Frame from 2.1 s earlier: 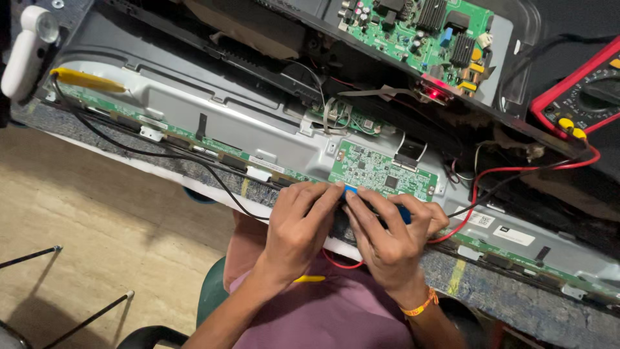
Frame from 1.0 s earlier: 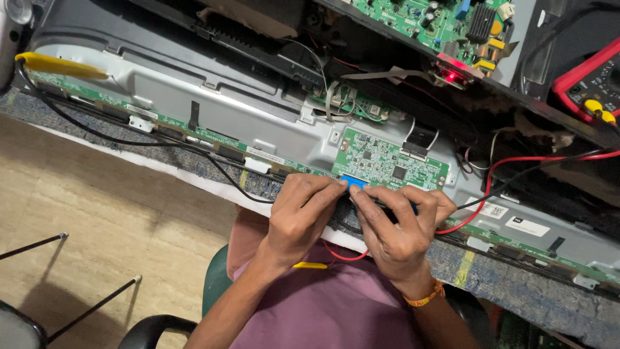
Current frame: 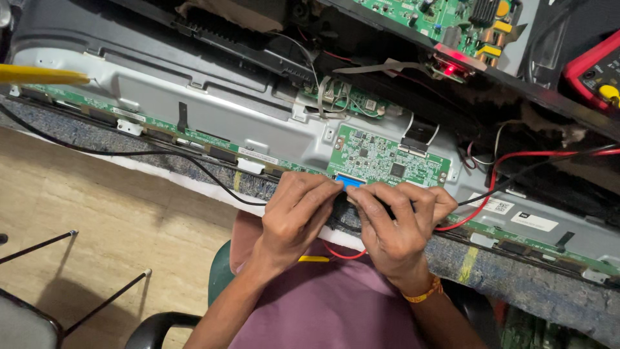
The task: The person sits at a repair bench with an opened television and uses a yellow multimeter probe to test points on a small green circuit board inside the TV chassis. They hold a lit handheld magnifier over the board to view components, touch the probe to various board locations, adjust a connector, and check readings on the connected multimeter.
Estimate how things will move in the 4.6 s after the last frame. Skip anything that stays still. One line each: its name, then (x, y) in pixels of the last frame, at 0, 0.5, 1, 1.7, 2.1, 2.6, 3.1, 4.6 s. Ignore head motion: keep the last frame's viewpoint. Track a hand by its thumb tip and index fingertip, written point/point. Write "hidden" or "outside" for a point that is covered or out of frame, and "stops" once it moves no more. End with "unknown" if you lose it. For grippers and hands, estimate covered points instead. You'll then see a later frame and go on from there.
yellow multimeter probe with red lead: (313, 259) (313, 259) (313, 259) (313, 259) (313, 259) (313, 259) (313, 259) (306, 156)
left hand: (332, 197)/(336, 181) (333, 196)/(336, 179) (332, 197)/(336, 180) (333, 197)/(337, 180) (337, 198)/(344, 168) (325, 215)/(333, 196) (298, 268)/(296, 255) (336, 157)/(336, 144)
right hand: (354, 194)/(353, 187) (347, 198)/(356, 180) (356, 202)/(368, 193) (356, 201)/(367, 192) (356, 197)/(367, 180) (365, 202)/(371, 193) (409, 242)/(408, 224) (420, 224)/(424, 214)

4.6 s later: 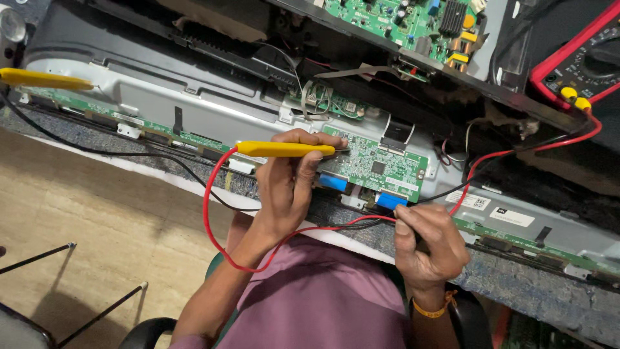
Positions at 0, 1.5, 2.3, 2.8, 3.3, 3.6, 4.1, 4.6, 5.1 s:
yellow multimeter probe with red lead: (287, 149) (279, 145) (279, 143) (280, 141) (281, 140) (281, 142) (280, 145) (277, 144) (273, 145)
right hand: (399, 216)/(403, 207) (401, 209)/(404, 202) (395, 212)/(401, 204) (400, 105)/(441, 57) (386, 101)/(426, 56) (391, 87)/(421, 53) (394, 83)/(418, 61) (389, 87)/(422, 62) (383, 89)/(420, 56)

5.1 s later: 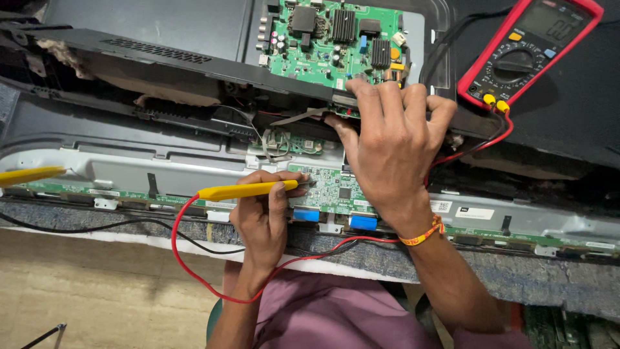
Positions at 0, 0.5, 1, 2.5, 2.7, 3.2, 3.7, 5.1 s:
right hand: (335, 124)/(358, 94) (343, 122)/(358, 100) (342, 121)/(356, 101) (340, 119)/(342, 79) stops

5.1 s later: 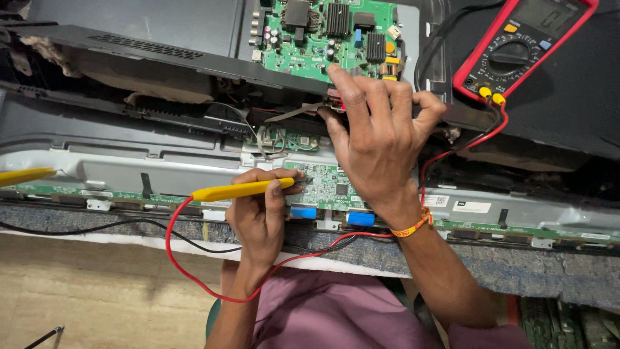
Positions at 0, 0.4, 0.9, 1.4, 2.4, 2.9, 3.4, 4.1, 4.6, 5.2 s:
yellow multimeter probe with red lead: (243, 189) (243, 189) (217, 194) (221, 187) (226, 177) (225, 174) (363, 315) (320, 279) (320, 279) hidden
left hand: (275, 181)/(276, 175) (274, 182)/(273, 175) (258, 187)/(250, 180) outside (231, 172)/(251, 166) (252, 166)/(251, 158) (358, 298)/(365, 288) (306, 233)/(290, 208) (304, 218)/(302, 206) (302, 215)/(299, 216)
right hand: (328, 116)/(337, 75) (322, 117)/(336, 73) (486, 170)/(546, 135) outside outside unknown

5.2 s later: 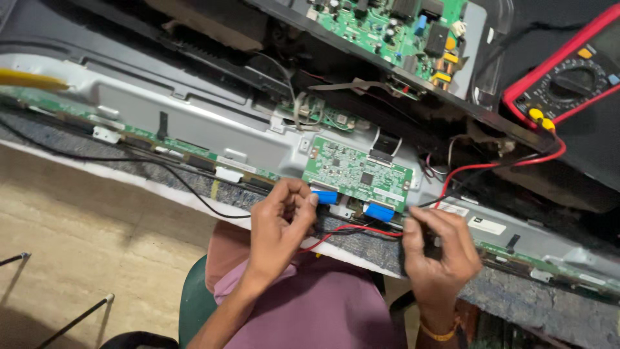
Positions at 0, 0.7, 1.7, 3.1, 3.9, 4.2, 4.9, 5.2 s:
left hand: (312, 198)/(308, 199) (365, 236)/(370, 214) (365, 238)/(370, 213) (361, 227)/(364, 212) (362, 226)/(366, 210) (361, 226)/(364, 211) (361, 228)/(367, 211) (363, 225)/(369, 198)
right hand: (407, 218)/(416, 208) (373, 227)/(383, 216) (376, 226)/(385, 217) (374, 224)/(386, 218) (378, 225)/(387, 214) (376, 223)/(385, 215) (376, 224)/(387, 215) (375, 224)/(390, 206)

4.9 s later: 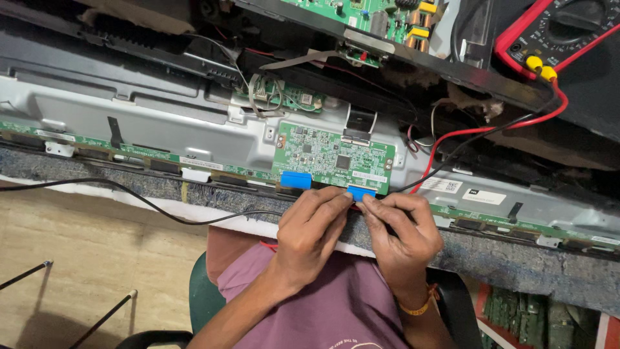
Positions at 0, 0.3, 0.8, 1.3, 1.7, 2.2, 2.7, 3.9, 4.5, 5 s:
yellow multimeter probe with red lead: hidden hidden hidden hidden hidden (347, 238) (321, 249) (281, 278) (228, 258) (223, 159)
left hand: (345, 214)/(347, 195) (346, 210)/(347, 182) (341, 216)/(342, 198) (358, 312)/(351, 295) (328, 238)/(330, 227) (344, 226)/(346, 216) (319, 269)/(321, 251) (315, 261)/(304, 215) (264, 215)/(253, 198) (273, 146)/(272, 137)
right hand: (362, 206)/(372, 196) (361, 206)/(375, 186) (362, 207)/(377, 201) (413, 229)/(408, 211) (446, 246)/(431, 217) (458, 223)/(444, 203) (437, 179)/(427, 171) (320, 237)/(321, 222) (375, 212)/(384, 203) (382, 197)/(391, 190)

